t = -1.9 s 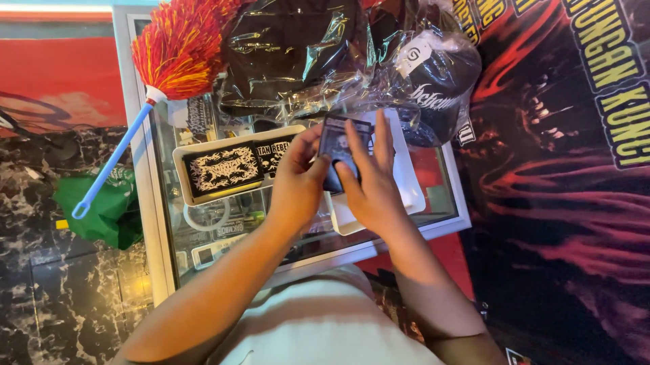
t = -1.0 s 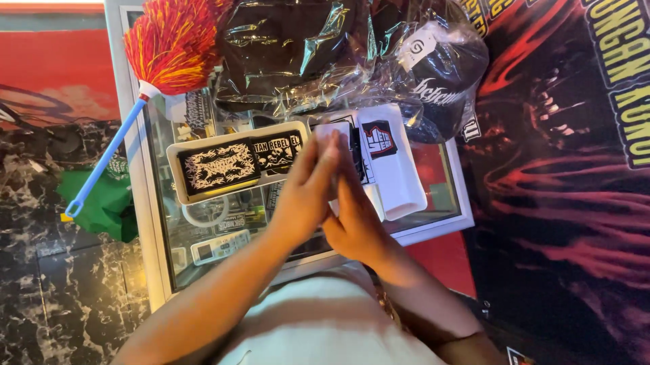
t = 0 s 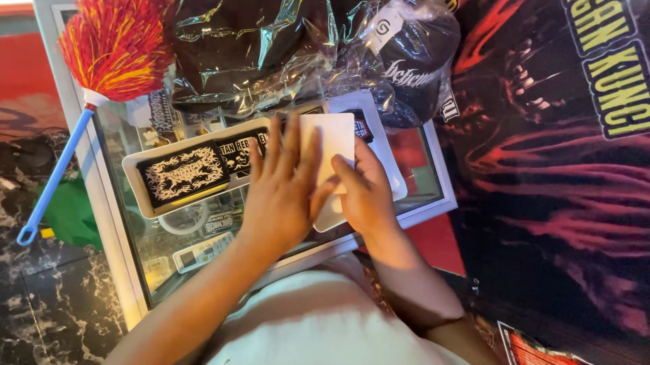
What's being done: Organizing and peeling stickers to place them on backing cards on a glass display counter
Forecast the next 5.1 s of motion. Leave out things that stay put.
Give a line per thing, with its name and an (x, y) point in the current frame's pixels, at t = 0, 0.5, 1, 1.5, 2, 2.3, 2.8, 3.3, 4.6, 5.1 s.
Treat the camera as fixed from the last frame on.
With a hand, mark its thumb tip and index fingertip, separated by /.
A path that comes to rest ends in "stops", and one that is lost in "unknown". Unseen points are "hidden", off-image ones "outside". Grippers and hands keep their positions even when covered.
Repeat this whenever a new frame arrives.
black rectangular portrait sticker: (327, 150) (325, 165) (282, 154) (288, 182) (326, 153) (324, 176) (314, 170) (326, 148) stops
black sticker with red-white logo: (361, 126) (361, 126) (361, 126) (361, 126) (361, 126) (361, 126) (361, 126) (352, 135) (366, 134) (346, 145)
left hand: (340, 181)/(319, 130) (346, 217)/(349, 157) (279, 158)/(279, 116) (285, 159)/(300, 143) (324, 172)/(308, 123) (304, 154)/(300, 122) (288, 147)/(280, 114) (316, 159)/(315, 138) (321, 144)/(321, 124) (331, 147)/(326, 122)
right hand: (334, 156)/(336, 130) (334, 168)/(326, 139) (313, 178)/(321, 135) (330, 159)/(326, 125) (362, 147)/(353, 135) (355, 165)/(347, 153) (340, 149)/(340, 136) (354, 146)/(339, 134) (364, 122)/(360, 112) (353, 139)/(353, 125)

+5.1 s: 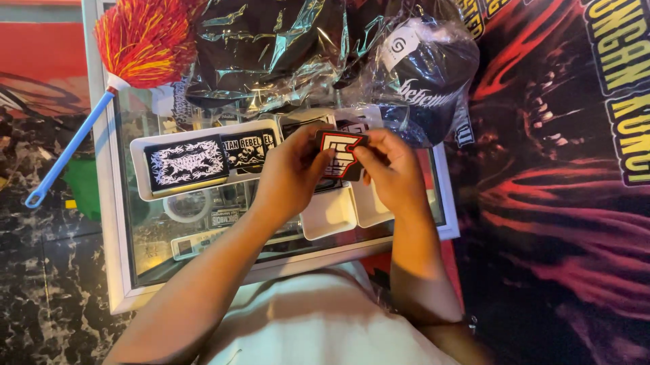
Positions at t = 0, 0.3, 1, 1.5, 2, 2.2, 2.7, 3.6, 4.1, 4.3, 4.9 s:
black sticker with red-white logo: (340, 155) (337, 162) (328, 160) (341, 148) (327, 153) (316, 159) (335, 149) (344, 153) (346, 173) (343, 167) (344, 148)
left hand: (332, 156)/(330, 132) (324, 154)/(332, 154) (325, 161)/(336, 152) (346, 189)/(359, 151) (328, 171)/(317, 128) (301, 156)/(319, 156) (327, 162)/(333, 152) (325, 163)/(329, 157) (329, 151)/(329, 169) (335, 154)/(334, 152) (332, 158)/(321, 123)
right hand: (357, 152)/(359, 138) (350, 161)/(348, 131) (359, 151)/(357, 117) (361, 150)/(352, 150) (324, 182)/(320, 163) (324, 180)/(320, 147) (384, 158)/(360, 144) (356, 163)/(389, 114) (344, 175)/(340, 148) (345, 167)/(345, 129) (361, 151)/(363, 143)

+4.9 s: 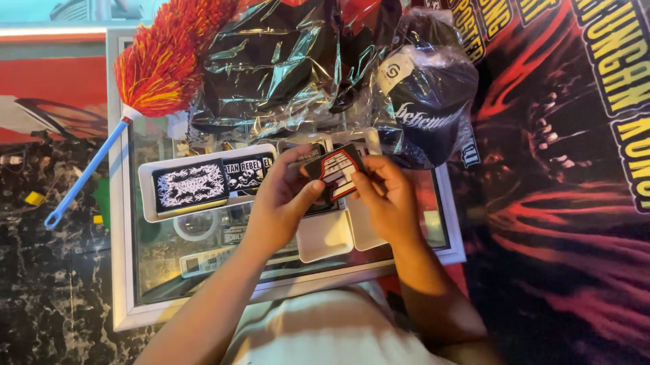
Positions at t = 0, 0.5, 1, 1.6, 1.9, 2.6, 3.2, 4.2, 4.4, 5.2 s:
black sticker with red-white logo: (335, 172) (309, 167) (309, 167) (309, 167) (309, 167) (309, 167) (309, 167) (309, 167) (309, 167) hidden
black sticker with red-white logo: (353, 149) (350, 157) (326, 191) (321, 179) (321, 176) (369, 161) (331, 192) (326, 186) (318, 184) (326, 188)
left hand: (323, 183)/(313, 147) (292, 162)/(289, 144) (317, 175)/(321, 147) (311, 179)/(318, 172) (308, 179)/(316, 169) (309, 185)/(295, 145) (327, 190)/(318, 205) (308, 196)/(321, 166) (315, 189)/(326, 183) (323, 195)/(328, 177)
right hand: (355, 174)/(358, 166) (351, 180)/(343, 168) (338, 179)/(336, 166) (314, 200)/(312, 160) (331, 189)/(342, 142) (376, 158)/(375, 151) (343, 182)/(349, 154) (337, 191)/(336, 200) (371, 173)/(368, 177) (340, 201)/(363, 156)

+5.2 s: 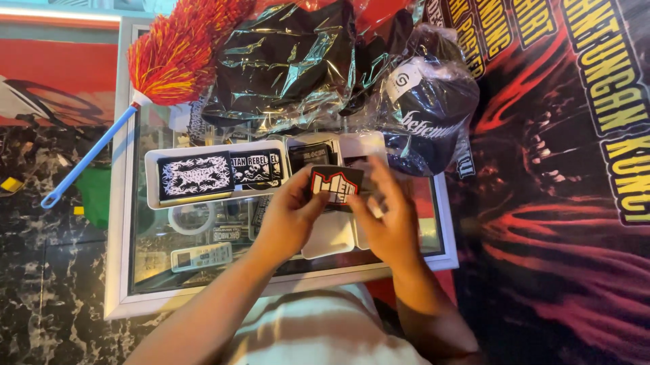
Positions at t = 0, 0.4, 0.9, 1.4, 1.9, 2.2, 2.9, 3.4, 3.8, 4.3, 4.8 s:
black sticker with red-white logo: (336, 187) (353, 189) (348, 192) (318, 179) (325, 182) (350, 174) (321, 176) stops
black sticker with red-white logo: (355, 163) (355, 163) (355, 163) (355, 163) (355, 163) (355, 163) (355, 163) (369, 180) (330, 189) (318, 185) (326, 176)
left hand: (334, 193)/(340, 176) (334, 216)/(353, 173) (320, 217)/(347, 172) (313, 174)/(323, 186) (320, 177)/(321, 177) (282, 158)/(288, 158) (305, 182)/(312, 177) (318, 188)/(325, 179) (321, 179)/(338, 166) (325, 185)/(323, 182) (319, 184)/(323, 180)
right hand: (347, 201)/(373, 159) (348, 188)/(344, 177) (351, 187)/(346, 179) (347, 178)/(348, 169) (342, 191)/(349, 159) (363, 175)/(373, 149) (365, 183)/(366, 177) (363, 176)/(361, 169) (338, 181)/(351, 158) (334, 189)/(336, 170) (343, 187)/(345, 167)

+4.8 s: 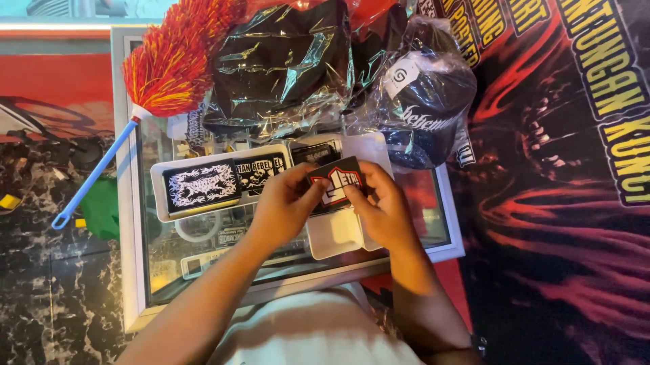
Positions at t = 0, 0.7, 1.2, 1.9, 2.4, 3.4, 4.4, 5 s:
black sticker with red-white logo: (337, 182) (353, 200) (361, 180) (347, 186) (341, 180) (347, 176) (338, 184) (352, 182)
left hand: (325, 186)/(328, 182) (339, 194)/(341, 190) (341, 195)/(335, 178) (330, 179)/(332, 175) (330, 177)/(339, 163) (337, 187)/(341, 167) (331, 193)/(340, 183) (317, 165)/(321, 172)
right hand: (348, 187)/(349, 167) (349, 182)/(346, 179) (364, 173)/(372, 155) (378, 167)/(378, 160) (349, 173)/(350, 160) (353, 184)/(354, 175) (343, 190)/(359, 149) (367, 184)/(364, 183)

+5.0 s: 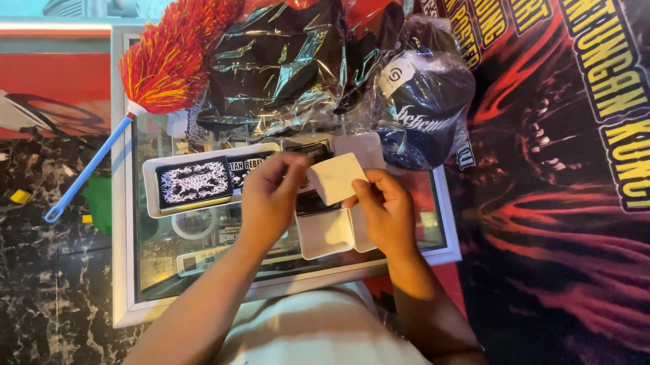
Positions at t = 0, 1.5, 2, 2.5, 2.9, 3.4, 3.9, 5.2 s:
black sticker with red-white logo: (337, 178) (332, 183) (294, 177) (295, 186) (302, 185) (317, 183) (334, 181) (309, 187)
left hand: (306, 162)/(310, 169) (298, 208)/(299, 162) (287, 175)/(297, 157) (289, 184)/(300, 159) (293, 188)/(305, 160) (332, 236)/(340, 186) (313, 201)/(292, 154) (294, 179)/(303, 172)
right hand: (358, 182)/(355, 181) (342, 182)/(338, 174) (285, 209)/(287, 197) (305, 194)/(316, 162) (294, 211)/(292, 173) (333, 189)/(326, 182) (346, 181)/(338, 174) (319, 186)/(318, 181)

